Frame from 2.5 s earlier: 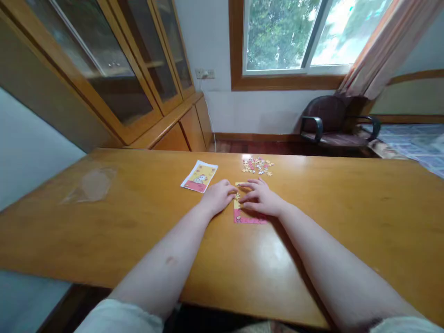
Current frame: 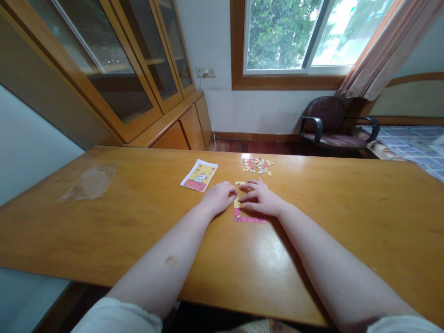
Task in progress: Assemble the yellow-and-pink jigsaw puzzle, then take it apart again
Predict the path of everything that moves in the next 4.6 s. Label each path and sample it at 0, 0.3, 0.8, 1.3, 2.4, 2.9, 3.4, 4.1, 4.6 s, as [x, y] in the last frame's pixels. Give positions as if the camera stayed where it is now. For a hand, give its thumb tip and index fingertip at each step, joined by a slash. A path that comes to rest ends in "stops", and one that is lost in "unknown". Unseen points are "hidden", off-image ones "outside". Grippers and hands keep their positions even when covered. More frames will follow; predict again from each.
yellow jigsaw piece: hidden hidden [247, 196] [247, 197] [247, 195] [244, 187] [243, 187] [236, 186] [236, 186]
left hand: [234, 195]/[236, 197] [231, 194]/[236, 197] [239, 196]/[241, 195] [242, 200]/[246, 200] [242, 200]/[247, 200] [243, 194]/[242, 190] [240, 190]/[240, 187] [235, 188]/[235, 185] [235, 188]/[234, 184]
right hand: [242, 207]/[238, 203] [244, 200]/[239, 198] [252, 186]/[249, 189] [249, 196]/[247, 192] [249, 194]/[251, 194] [246, 188]/[244, 186] [246, 186]/[245, 186] [253, 182]/[250, 184] [244, 192]/[243, 190]

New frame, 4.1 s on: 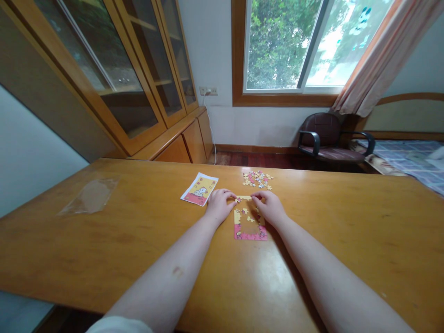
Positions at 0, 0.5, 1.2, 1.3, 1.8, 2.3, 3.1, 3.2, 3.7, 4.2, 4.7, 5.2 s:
yellow jigsaw piece: [245, 211] [245, 211] [245, 211] [245, 211] [243, 210] [243, 210] [242, 200] [239, 200] stops
left hand: [236, 202]/[236, 199] [235, 202]/[235, 198] [233, 205]/[235, 204] [233, 208]/[235, 205] [242, 211]/[242, 207] [243, 211]/[243, 210] [238, 202]/[242, 198] [237, 202]/[239, 199] [239, 205]/[237, 202] [238, 206]/[236, 200] [237, 205]/[235, 202] [236, 208]/[235, 208]
right hand: [253, 197]/[251, 199] [245, 207]/[244, 205] [250, 204]/[247, 207] [250, 206]/[248, 208] [245, 211]/[244, 209] [243, 211]/[245, 210] [250, 203]/[248, 202] [251, 202]/[248, 203] [250, 203]/[249, 204] [249, 204]/[248, 205] [244, 213]/[241, 206] [249, 217]/[250, 216]

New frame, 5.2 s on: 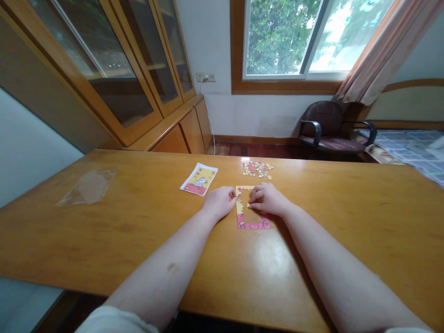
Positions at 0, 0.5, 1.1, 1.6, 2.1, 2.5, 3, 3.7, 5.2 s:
yellow jigsaw piece: [249, 205] [247, 201] [245, 196] [242, 196] stops
left hand: [235, 198]/[235, 198] [236, 196]/[235, 198] [242, 201]/[245, 194] [241, 199]/[241, 195] [239, 199]/[238, 198] [237, 197]/[237, 196] [234, 196]/[234, 197] [234, 195]/[233, 197] [240, 202]/[243, 189]
right hand: [249, 207]/[250, 205] [248, 202]/[249, 202] [249, 197]/[249, 197] [249, 194]/[249, 193] [246, 199]/[245, 199] [245, 203]/[241, 199] [244, 204]/[240, 197] [245, 203]/[242, 198] [249, 196]/[247, 187]

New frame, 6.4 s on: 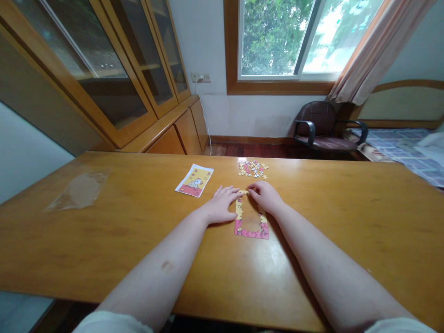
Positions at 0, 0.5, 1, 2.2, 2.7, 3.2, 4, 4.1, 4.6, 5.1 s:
left hand: [234, 216]/[245, 195] [235, 195]/[235, 190] [239, 177]/[239, 173] [243, 180]/[248, 173] [243, 179]/[241, 186] [244, 182]/[247, 183] [242, 181]/[244, 177] [242, 182]/[244, 176] [241, 182]/[245, 179] [246, 183]/[249, 181]
right hand: [249, 190]/[247, 191] [269, 179]/[267, 182] [266, 173]/[263, 174] [256, 181]/[250, 180] [267, 174]/[262, 176] [257, 178]/[254, 173] [253, 176]/[253, 179] [250, 179]/[250, 181] [258, 175]/[255, 177] [269, 173]/[268, 172]

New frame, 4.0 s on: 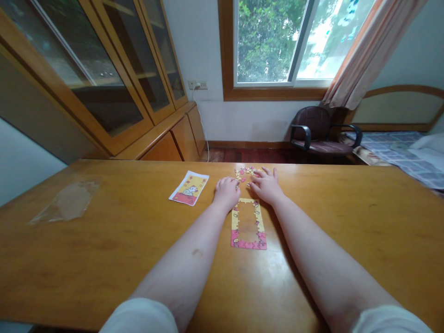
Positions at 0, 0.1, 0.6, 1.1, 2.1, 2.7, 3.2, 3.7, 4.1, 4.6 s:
left hand: [238, 188]/[240, 184] [238, 189]/[241, 183] [237, 189]/[241, 185] [242, 190]/[246, 188] [240, 187]/[240, 179] [242, 192]/[248, 189] [237, 189]/[241, 181] [240, 192]/[248, 186] [232, 185]/[236, 181] [232, 187]/[234, 179]
right hand: [249, 183]/[250, 186] [247, 186]/[247, 188] [254, 181]/[251, 184] [266, 180]/[265, 178] [270, 179]/[266, 180] [252, 177]/[251, 177] [254, 175]/[254, 183] [244, 179]/[240, 177] [255, 171]/[251, 175] [258, 169]/[255, 177]

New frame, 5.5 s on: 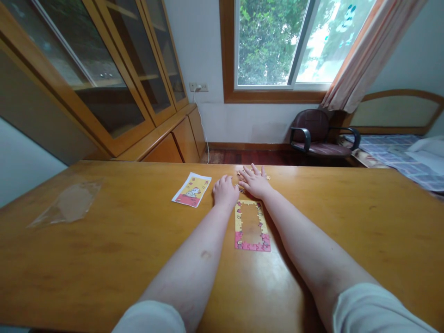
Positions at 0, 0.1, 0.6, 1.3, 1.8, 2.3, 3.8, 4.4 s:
left hand: [234, 186]/[232, 178] [235, 186]/[233, 178] [233, 186]/[232, 178] [233, 187]/[233, 180] [234, 187]/[234, 180] [235, 187]/[234, 179] [244, 194]/[250, 188] [245, 193]/[250, 188]
right hand: [239, 181]/[239, 172] [238, 184]/[236, 174] [252, 173]/[248, 179] [261, 171]/[259, 181] [248, 179]/[248, 169] [250, 176]/[247, 174] unknown

